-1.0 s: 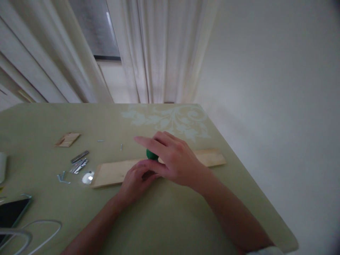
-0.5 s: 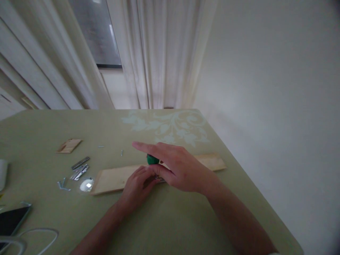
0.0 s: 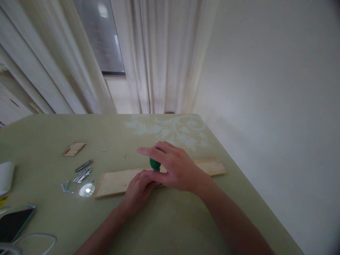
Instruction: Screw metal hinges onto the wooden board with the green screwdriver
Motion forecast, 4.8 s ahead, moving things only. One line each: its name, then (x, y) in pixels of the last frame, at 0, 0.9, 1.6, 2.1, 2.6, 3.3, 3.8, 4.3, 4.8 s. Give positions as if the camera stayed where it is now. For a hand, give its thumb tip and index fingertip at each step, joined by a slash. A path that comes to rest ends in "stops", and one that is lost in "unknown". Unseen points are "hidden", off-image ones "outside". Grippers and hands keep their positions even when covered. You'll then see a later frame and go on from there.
right hand: (146, 171)/(140, 152) (147, 175)/(140, 161) (149, 175)/(143, 160) (148, 177)/(144, 168) (150, 171)/(150, 162) (152, 167)/(149, 160) (150, 170)/(147, 161) (151, 164)/(149, 156) (152, 165)/(147, 154)

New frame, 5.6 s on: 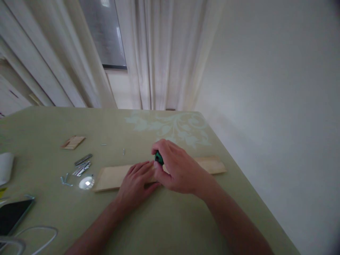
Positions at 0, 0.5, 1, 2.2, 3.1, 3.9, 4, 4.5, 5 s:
green-handled screwdriver: (159, 159) (159, 158) (156, 163) (158, 162) (154, 166) (151, 160) (152, 164) (156, 159) (157, 156)
left hand: (157, 182)/(158, 173) (158, 180)/(158, 179) (154, 178)/(155, 180) (154, 178)/(157, 180) (152, 178)/(155, 180) (152, 177)/(155, 179) (151, 177)/(154, 177) (154, 177)/(156, 179) (154, 176)/(155, 178)
right hand: (154, 165)/(152, 158) (153, 161)/(150, 151) (151, 169)/(145, 155) (151, 163)/(149, 158) (147, 168)/(148, 162) (148, 166)/(141, 153) (145, 169)/(141, 155) (147, 166)/(143, 148) (156, 164)/(148, 142)

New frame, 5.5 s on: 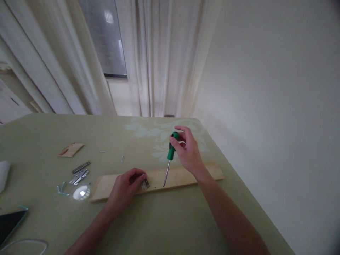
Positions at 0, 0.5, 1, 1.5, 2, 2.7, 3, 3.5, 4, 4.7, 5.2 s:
green-handled screwdriver: (171, 154) (162, 156) (156, 166) stops
small metal hinge: (145, 183) (145, 186) (143, 186) (142, 184) (150, 172) (146, 175) (145, 172) (155, 184) (150, 189) (155, 188) (156, 187)
left hand: (146, 174)/(146, 176) (145, 174)/(144, 178) (144, 174)/(144, 177) (144, 173)/(144, 175) (131, 166)/(133, 163) (142, 175)/(147, 172) (144, 174)/(147, 173) (148, 174)/(166, 171) (148, 178)/(160, 171) (153, 181)/(157, 180) (155, 182)/(156, 175)
right hand: (171, 138)/(174, 129) (167, 147)/(169, 149) (158, 165)/(158, 160) (141, 185)/(146, 179) (150, 168)/(151, 171) (150, 176)/(152, 175) (147, 170)/(149, 172) (160, 191)/(156, 187) (162, 190)/(162, 186) (162, 196)/(151, 192) (159, 184)/(160, 187)

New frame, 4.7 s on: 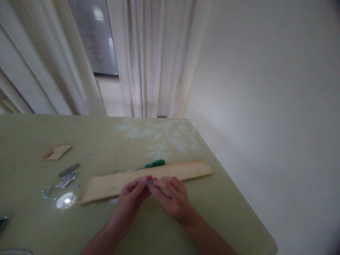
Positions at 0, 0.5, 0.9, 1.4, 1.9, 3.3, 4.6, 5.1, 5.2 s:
left hand: (146, 178)/(150, 177) (148, 179)/(149, 172) (147, 179)/(148, 173) (151, 184)/(150, 187) (145, 182)/(146, 182) (146, 190)/(150, 190) (149, 178)/(152, 177) (149, 181)/(152, 182) (148, 182)/(150, 183)
right hand: (155, 192)/(145, 188) (152, 180)/(154, 183) (156, 178)/(158, 183) (155, 193)/(153, 190) (157, 188)/(158, 190) (157, 189)/(155, 188) stops

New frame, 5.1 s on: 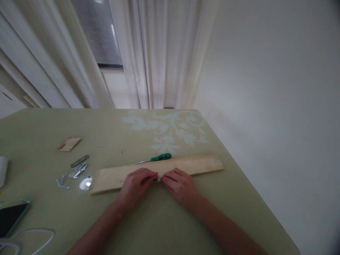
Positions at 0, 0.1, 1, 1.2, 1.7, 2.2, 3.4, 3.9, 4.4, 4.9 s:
green-handled screwdriver: (156, 159) (156, 159) (156, 159) (156, 159) (156, 159) (156, 156) (158, 158) (156, 156) (148, 161) (150, 160)
right hand: (163, 183)/(162, 181) (163, 183)/(162, 181) (163, 183)/(162, 182) (164, 183)/(162, 181) (164, 179)/(163, 169) (163, 156)/(163, 153) (155, 151)/(156, 146) (149, 162)/(145, 148) (141, 168)/(135, 154) (149, 165)/(136, 154)

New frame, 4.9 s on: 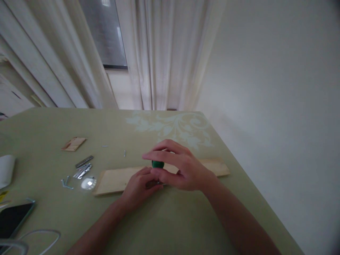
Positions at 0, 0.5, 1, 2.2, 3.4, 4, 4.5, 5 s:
green-handled screwdriver: (158, 164) (157, 172) (164, 170) (155, 172) (157, 170) (156, 173) (161, 166) (164, 165)
right hand: (156, 170)/(144, 158) (159, 173)/(141, 169) (157, 175)/(149, 166) (157, 174)/(136, 164) (156, 174)/(145, 164) (148, 185)/(144, 166) (156, 175)/(149, 160) (156, 173)/(155, 160)

